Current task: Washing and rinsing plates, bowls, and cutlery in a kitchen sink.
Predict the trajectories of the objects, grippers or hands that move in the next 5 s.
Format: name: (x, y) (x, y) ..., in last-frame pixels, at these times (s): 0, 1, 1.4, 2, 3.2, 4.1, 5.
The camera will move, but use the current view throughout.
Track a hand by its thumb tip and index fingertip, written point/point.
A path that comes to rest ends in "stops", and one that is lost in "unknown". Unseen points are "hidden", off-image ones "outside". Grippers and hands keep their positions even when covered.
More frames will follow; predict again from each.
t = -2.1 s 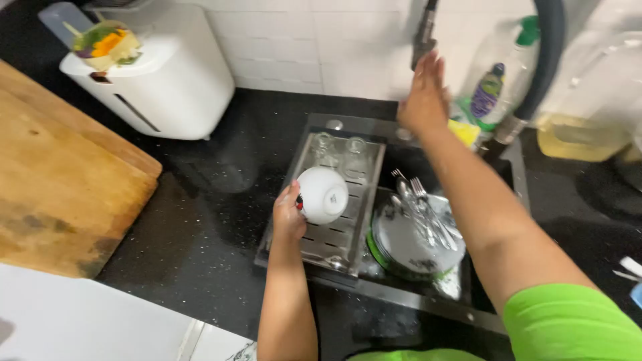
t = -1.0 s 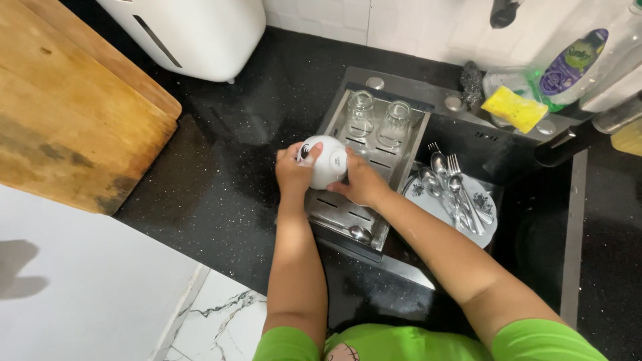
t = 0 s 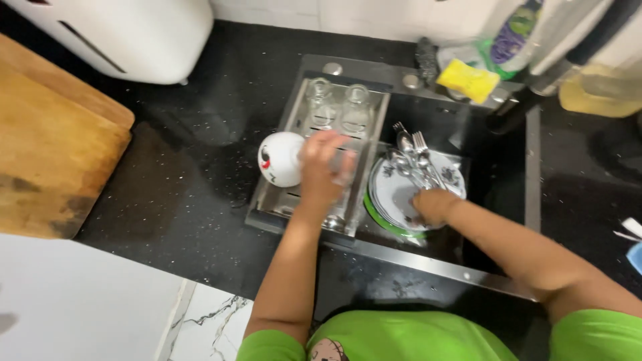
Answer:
white plate with black flowers: (420, 190) (429, 194) (438, 189) (438, 180) (459, 184) (450, 182) (460, 186)
yellow sponge: (468, 80) (468, 80) (468, 80) (455, 65) (428, 149) (435, 172) (418, 156)
bunch of metal forks and spoons: (415, 162) (417, 170) (412, 139) (412, 139) hidden hidden hidden
left hand: (350, 151)/(344, 135) (394, 169)/(392, 163) (395, 161)/(410, 176) (413, 191)/(424, 182) (425, 201)/(426, 170) (420, 179)/(422, 165) (409, 167)/(427, 169)
right hand: (416, 223)/(415, 207) (435, 227)/(431, 220) (455, 192)/(453, 183) (464, 89)/(456, 63) (428, 169)/(431, 148) (438, 190)/(435, 160) (451, 159)/(457, 149)

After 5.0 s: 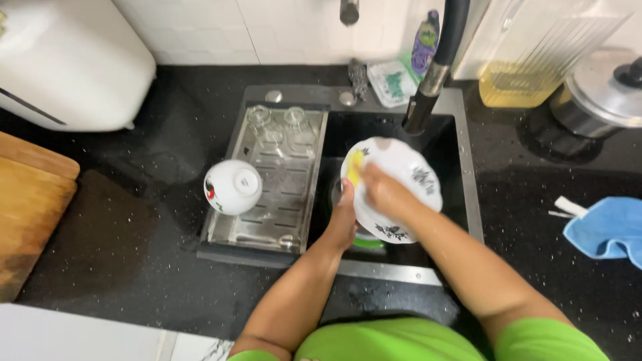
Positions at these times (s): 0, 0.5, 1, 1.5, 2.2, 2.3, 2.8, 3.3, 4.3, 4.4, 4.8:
white plate with black flowers: (391, 190) (387, 185) (391, 181) (373, 169) (372, 169) (384, 172) (382, 170) (383, 171) (384, 168) (387, 168) (393, 174)
yellow sponge: (356, 166) (391, 151) (356, 169) (379, 182) (395, 174) (377, 163) (368, 211) (403, 152) (372, 182) (394, 176) (397, 175)
left hand: (346, 179)/(368, 177) (347, 176)/(364, 171) (343, 177)/(365, 171) (333, 177)/(348, 167) (331, 177)/(350, 166) (337, 176)/(354, 167) (336, 176)/(356, 168) (335, 175)/(355, 166) (347, 179)/(367, 170) (345, 179)/(366, 171) (348, 177)/(372, 173)
right hand: (390, 164)/(394, 153) (393, 167)/(399, 154) (366, 191)/(361, 172) (390, 198)/(375, 178) (402, 188)/(384, 173) (391, 184)/(376, 161) (392, 212)/(364, 193) (404, 175)/(390, 158) (389, 202)/(379, 179) (396, 201)/(384, 185) (394, 193)/(391, 179)

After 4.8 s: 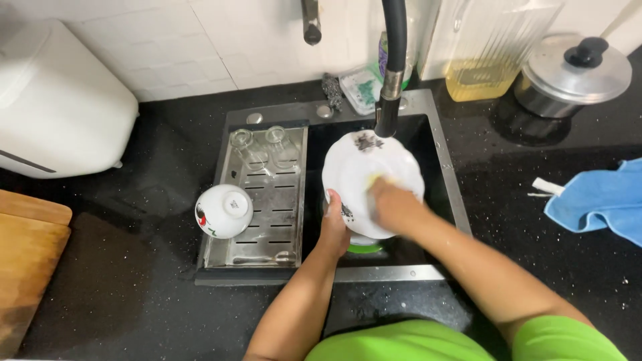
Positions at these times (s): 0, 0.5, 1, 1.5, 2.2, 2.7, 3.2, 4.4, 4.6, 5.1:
white plate with black flowers: (373, 183) (376, 186) (367, 182) (366, 191) (359, 191) (366, 196) (363, 193) (367, 201) (371, 198) (377, 191)
yellow sponge: (374, 183) (353, 163) (383, 183) (372, 174) (357, 160) (371, 146) (345, 185) (384, 160) (391, 155) (407, 158)
left hand: (331, 191)/(354, 184) (331, 193)/(349, 187) (327, 189)/(344, 180) (329, 188)/(326, 179) (326, 188)/(335, 182) (334, 191)/(347, 194) (317, 188)/(332, 183) (337, 192)/(350, 195) (336, 192)/(351, 197) (342, 196)/(352, 194)
right hand: (375, 201)/(371, 188) (370, 192)/(364, 181) (384, 200)/(381, 183) (384, 174)/(381, 165) (362, 180)/(364, 167) (366, 163)/(370, 148) (359, 194)/(365, 182) (374, 160)/(386, 147) (376, 169)/(385, 157) (406, 142)/(399, 141)

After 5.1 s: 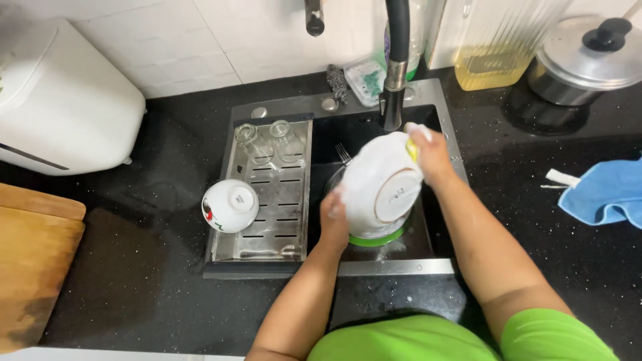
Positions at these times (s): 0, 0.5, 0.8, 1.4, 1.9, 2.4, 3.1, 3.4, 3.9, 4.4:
white plate with black flowers: (381, 183) (381, 198) (377, 195) (375, 199) (378, 192) (377, 198) (363, 189) (358, 189) (367, 196) (366, 198)
yellow sponge: (412, 149) (381, 152) hidden hidden hidden hidden (374, 177) (382, 195) (355, 180) (364, 94)
left hand: (346, 190)/(356, 188) (367, 200)/(367, 194) (360, 198)/(363, 194) (361, 199)/(364, 192) (358, 199)/(362, 195) (366, 205)/(368, 198) (334, 191)/(339, 181) (326, 192)/(335, 181) (336, 193)/(343, 185) (337, 193)/(343, 186)
right hand: (411, 133)/(404, 132) (370, 164)/(374, 136) (388, 149)/(394, 139) (388, 152)/(392, 142) (404, 139)/(404, 128) (369, 178)/(369, 162) (391, 188)/(402, 164) (382, 222)/(391, 193) (376, 197)/(364, 180) (376, 99)/(370, 85)

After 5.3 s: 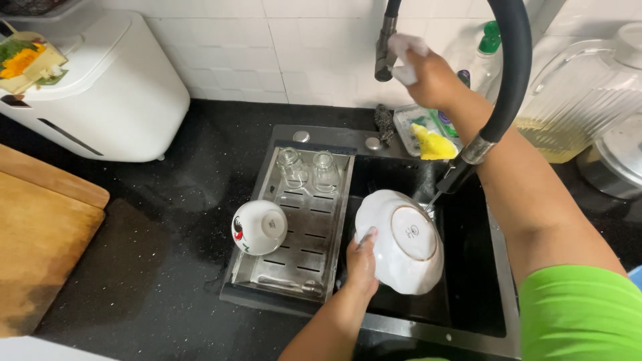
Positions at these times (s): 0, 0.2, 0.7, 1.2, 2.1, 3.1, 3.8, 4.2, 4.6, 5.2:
white plate with black flowers: (399, 242) (398, 240) (398, 229) (403, 238) (426, 234) (427, 228) (408, 231) (396, 222) (398, 218) (421, 235)
metal tap handle: (388, 52) (390, 67) stops
left hand: (374, 230)/(377, 223) (375, 230)/(377, 224) (388, 209)/(391, 210) (391, 212)/(395, 219) (389, 201)/(381, 193) (406, 196)/(400, 185) (370, 213)/(378, 214) (353, 216)/(361, 210) (354, 217)/(361, 210) (370, 213)/(393, 220)
right hand: (397, 74)/(391, 53) (426, 90)/(430, 81) (398, 188)/(399, 190) (405, 186)/(405, 185) (436, 192)/(439, 204) (445, 185)/(441, 196) (387, 222)/(386, 218) (396, 222)/(395, 201) (417, 213)/(428, 190) (431, 228)/(430, 220)

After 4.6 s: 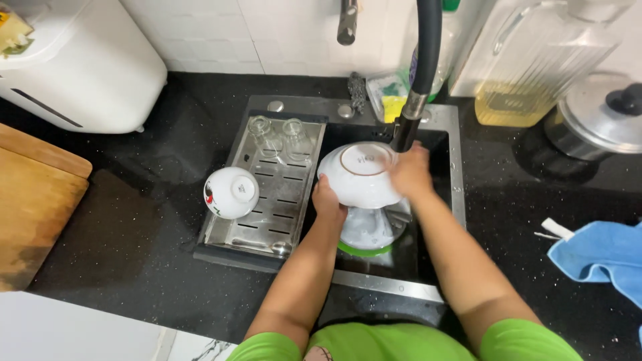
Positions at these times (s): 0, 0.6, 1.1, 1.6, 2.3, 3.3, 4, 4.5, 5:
white plate with black flowers: (363, 174) (380, 188) (390, 178) (402, 181) (383, 188) (379, 172) (379, 169) (369, 164) (375, 172)
left hand: (321, 175)/(330, 170) (333, 168)/(359, 178) (348, 194)/(364, 180) (348, 185)/(365, 179) (351, 197)/(363, 183) (344, 193)/(345, 169) (339, 174)/(355, 169) (339, 174)/(347, 165) (335, 175)/(349, 169)
right hand: (378, 168)/(389, 146) (384, 178)/(385, 172) (437, 206)/(415, 158) (436, 163)/(434, 148) (369, 188)/(379, 158) (405, 154)/(415, 151) (412, 149)/(432, 129) (357, 176)/(369, 148) (404, 157)/(434, 133)

